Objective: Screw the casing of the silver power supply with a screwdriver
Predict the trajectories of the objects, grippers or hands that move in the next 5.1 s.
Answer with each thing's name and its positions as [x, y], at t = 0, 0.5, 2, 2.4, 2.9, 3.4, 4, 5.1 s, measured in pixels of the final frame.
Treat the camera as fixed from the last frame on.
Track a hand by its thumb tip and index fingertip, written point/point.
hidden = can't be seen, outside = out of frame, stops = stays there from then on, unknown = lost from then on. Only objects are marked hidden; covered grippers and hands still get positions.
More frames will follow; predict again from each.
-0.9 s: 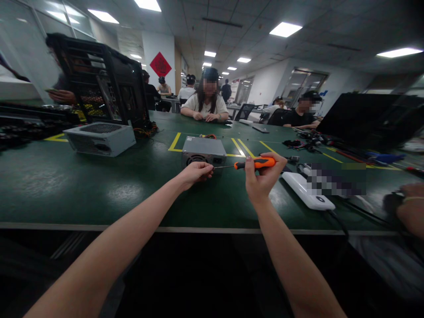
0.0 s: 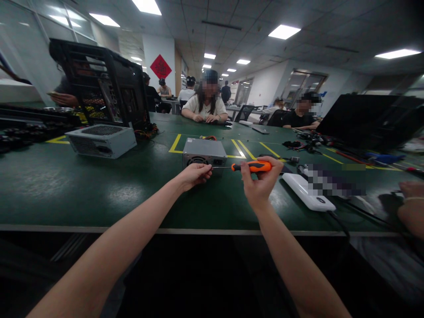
orange and black screwdriver: [250, 166] [246, 186] [235, 181] [239, 176] [234, 180] [237, 179] [239, 179] [234, 181]
left hand: [214, 166]/[211, 172] [214, 167]/[215, 174] [210, 165]/[213, 164] [206, 163]/[210, 152] stops
right hand: [242, 166]/[259, 160] [240, 191]/[249, 184] [234, 188]/[236, 180] [238, 185]/[234, 179] [233, 189]/[232, 181] [236, 186]/[237, 179] [239, 185]/[239, 180] [234, 188]/[234, 178]

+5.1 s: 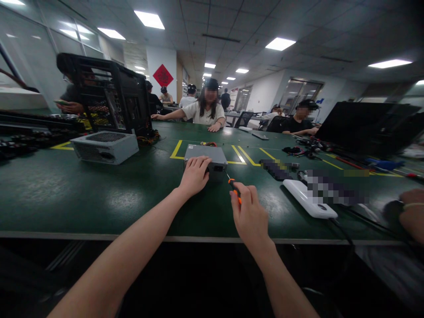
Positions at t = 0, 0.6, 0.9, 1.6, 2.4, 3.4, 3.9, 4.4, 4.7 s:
orange and black screwdriver: [235, 188] [239, 186] [233, 191] [226, 197] [222, 195] [222, 196] stops
right hand: [235, 195]/[235, 185] [238, 191]/[241, 187] [234, 197]/[234, 191] [226, 196]/[227, 194] [222, 191]/[217, 188] [223, 190]/[220, 189] stops

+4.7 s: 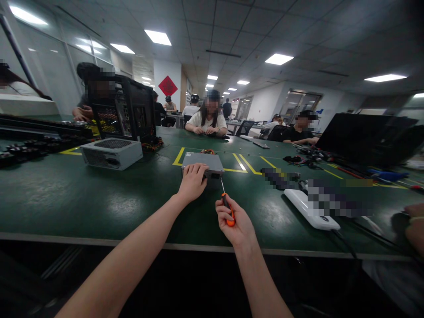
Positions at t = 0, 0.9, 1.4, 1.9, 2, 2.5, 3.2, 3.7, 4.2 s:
left hand: [205, 179]/[209, 170] [205, 179]/[209, 170] [205, 179]/[210, 170] [205, 179]/[210, 170] [207, 179]/[210, 169] [219, 181]/[219, 171] stops

